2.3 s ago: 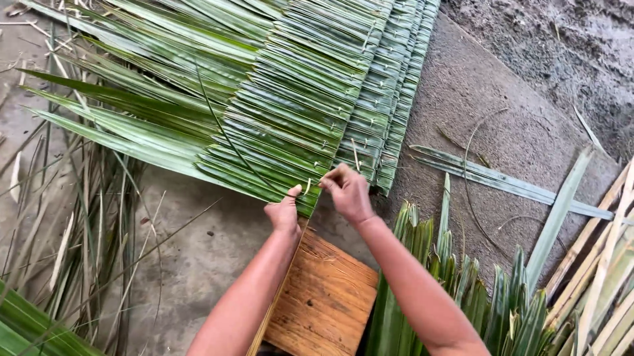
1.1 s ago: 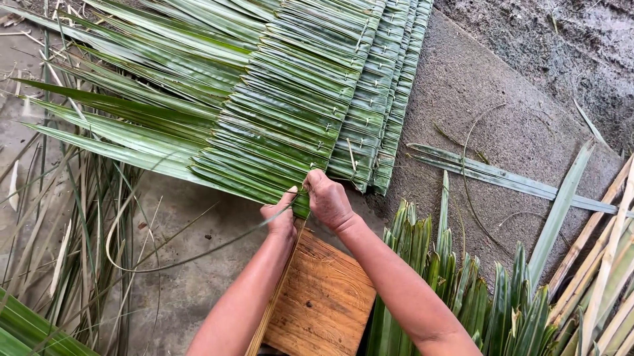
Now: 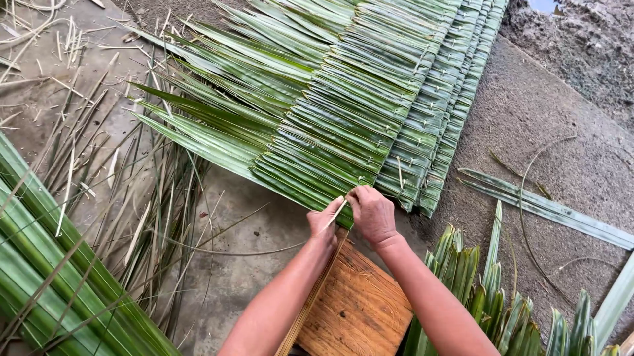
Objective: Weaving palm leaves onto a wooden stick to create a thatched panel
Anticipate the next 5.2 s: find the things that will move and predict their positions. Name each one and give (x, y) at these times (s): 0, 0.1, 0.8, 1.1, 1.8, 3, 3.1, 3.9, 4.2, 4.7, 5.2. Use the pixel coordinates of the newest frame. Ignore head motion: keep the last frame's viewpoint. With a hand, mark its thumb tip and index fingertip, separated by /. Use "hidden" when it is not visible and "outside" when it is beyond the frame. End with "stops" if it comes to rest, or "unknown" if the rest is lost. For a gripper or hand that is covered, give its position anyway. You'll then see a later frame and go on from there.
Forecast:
thatched palm panel on a wooden stick: (342, 114) (339, 114) (340, 112) (344, 108) (342, 121) (351, 104) (352, 101) (321, 94) (332, 94) (325, 87) (331, 93)
long thin stitching strip: (233, 254) (334, 213) (194, 199) (190, 217) (166, 238) (218, 236) (220, 237) (320, 231) (310, 200) (296, 156) (381, 215)
left hand: (339, 201)/(333, 206) (339, 201)/(333, 205) (344, 188)/(327, 185) (342, 183)/(328, 191) (344, 186)/(330, 199) (340, 191)/(330, 202) (337, 195)/(333, 200) (335, 183)/(324, 197) (340, 184)/(330, 197) (317, 166)/(307, 179) (321, 172)/(314, 180)
right hand: (347, 198)/(352, 198) (348, 196)/(353, 198) (344, 199)/(349, 192) (349, 225)/(352, 224) (344, 205)/(341, 207) (363, 207)/(361, 215) (363, 210)/(361, 209) (318, 260)/(310, 260) unknown

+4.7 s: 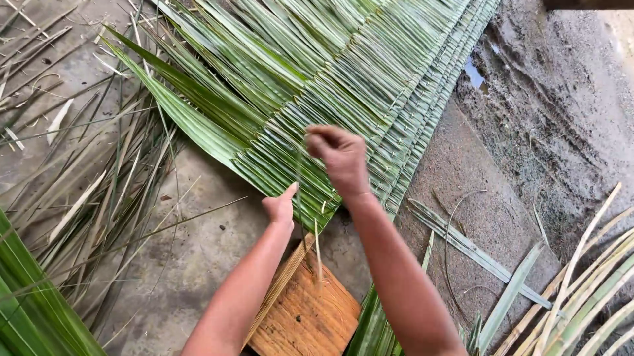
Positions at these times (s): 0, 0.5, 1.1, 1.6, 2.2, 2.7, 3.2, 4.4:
thatched palm panel on a wooden stick: (322, 109) (321, 112) (320, 110) (333, 128) (364, 144) (368, 143) (356, 148) (491, 140)
long thin stitching strip: (300, 173) (352, 237) (340, 227) (336, 193) (363, 224) (362, 196) (297, 240) (352, 273)
left hand: (300, 182)/(283, 192) (299, 187)/(287, 194) (294, 187)/(287, 191) (314, 201)/(299, 203) (311, 198)/(307, 200) (313, 198)/(310, 204) (311, 196)/(303, 193) (340, 229)/(345, 239)
right hand: (313, 138)/(312, 132) (295, 171)/(296, 169) (290, 178)/(293, 174) (331, 226)/(335, 215) (321, 276)/(328, 266) (299, 233)/(291, 208) outside (360, 200)/(360, 186)

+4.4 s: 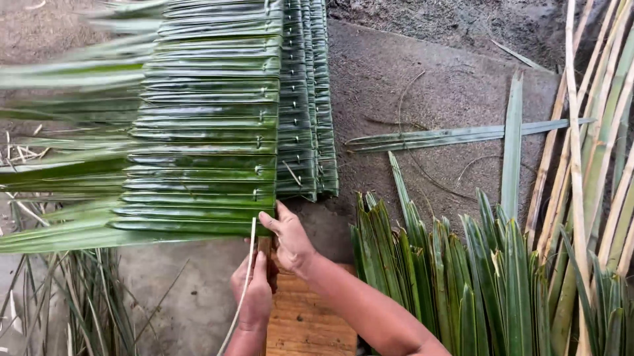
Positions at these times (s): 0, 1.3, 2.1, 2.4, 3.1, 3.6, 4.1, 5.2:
thatched palm panel on a wooden stick: (203, 129) (233, 173) stops
long green palm leaf: hidden (381, 338) outside (374, 351) (360, 350) outside (376, 354) (379, 349)
long green palm leaf: hidden hidden hidden hidden (413, 327) (412, 320) (444, 324) (405, 341)
left hand: (261, 256)/(273, 261) outside outside/(345, 332) (358, 320)/(350, 295) (348, 303)/(336, 296) (343, 293)/(330, 293) (345, 287)/(333, 286) (377, 290)/(363, 285)
right hand: (261, 216)/(256, 202) outside/(409, 351) (421, 338)/(409, 325) outside (367, 332)/(388, 313) (400, 315)/(400, 311) (430, 306)/(433, 301) (385, 347)/(398, 342)

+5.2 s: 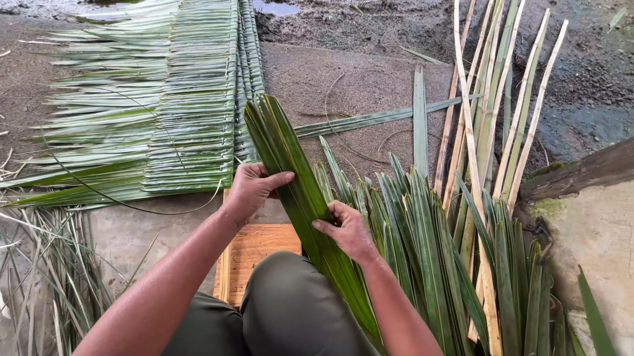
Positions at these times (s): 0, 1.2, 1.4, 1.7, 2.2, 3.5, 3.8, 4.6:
long green palm leaf: (305, 222) (294, 197) (292, 198) (254, 153) (228, 257) (253, 220) (250, 222) (247, 219)
long green palm leaf: (319, 208) (311, 181) (308, 179) (274, 146) (227, 240) (255, 209) (248, 209) (248, 207)
left hand: (295, 175)/(288, 176) (301, 165)/(289, 154) (299, 164)/(287, 153) (276, 126)/(258, 110) (155, 268)/(154, 267) (214, 213)/(205, 222) (214, 215)/(207, 223) (231, 204)/(224, 211)
right hand: (311, 224)/(320, 220) (297, 195)/(307, 178) (296, 195)/(307, 179) (291, 195)/(299, 186) (258, 243)/(253, 229) (274, 215)/(273, 210) (254, 213)/(259, 208) (254, 217)/(257, 211)

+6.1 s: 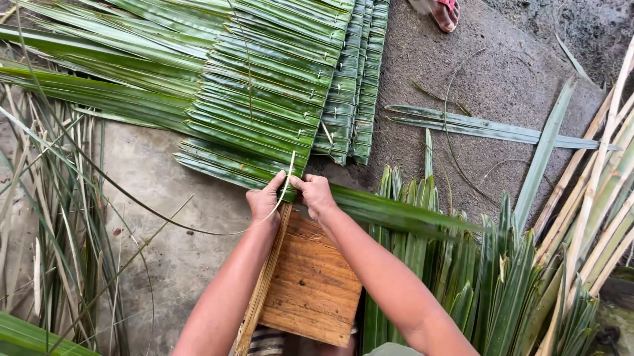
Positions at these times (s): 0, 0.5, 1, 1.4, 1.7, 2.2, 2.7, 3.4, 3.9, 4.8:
long green palm leaf: (272, 183) (254, 177) (200, 154) (206, 165) (208, 166) (208, 172) (211, 172) (210, 167) (208, 165) (215, 156)
long green palm leaf: (267, 168) (257, 164) (215, 144) (216, 151) (219, 151) (218, 154) (221, 154) (221, 149) (219, 149) (227, 143)
left hand: (285, 170)/(276, 175) (273, 178)/(292, 182) (206, 141)/(179, 136) (280, 167)/(271, 175) (275, 167)/(268, 174) (279, 168)/(268, 172) (282, 170)/(270, 175) (281, 166)/(268, 172) (286, 162)/(274, 171) (291, 155)/(275, 165)
right hand: (289, 176)/(292, 177) (288, 174)/(290, 173) (291, 173)/(293, 171) (292, 175)/(294, 172) (292, 175)/(293, 171) (288, 171)/(291, 168) (297, 162)/(298, 166) (300, 185)/(297, 187) (300, 178)/(295, 182) (305, 172)/(300, 167)

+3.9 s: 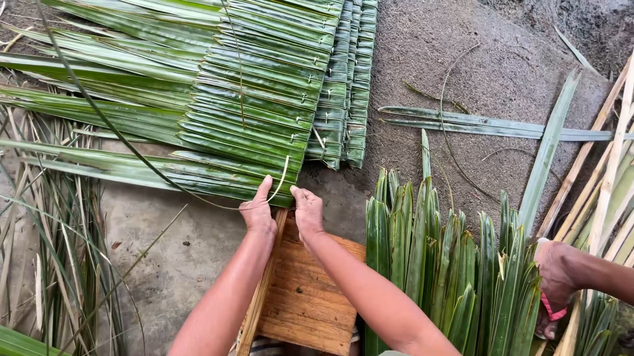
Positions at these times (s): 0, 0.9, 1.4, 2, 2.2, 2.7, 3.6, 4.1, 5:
long green palm leaf: (198, 181) (204, 171) (207, 179) (207, 174) (208, 172) (208, 173) (206, 174) (209, 192) (207, 182)
right hand: (292, 189)/(287, 193) (296, 182)/(291, 178) (302, 182)/(295, 177) (291, 186)/(289, 190) (294, 187)/(289, 190) (297, 178)/(293, 184) (289, 205)/(290, 199) (295, 199)/(292, 190) (292, 196)/(289, 199)

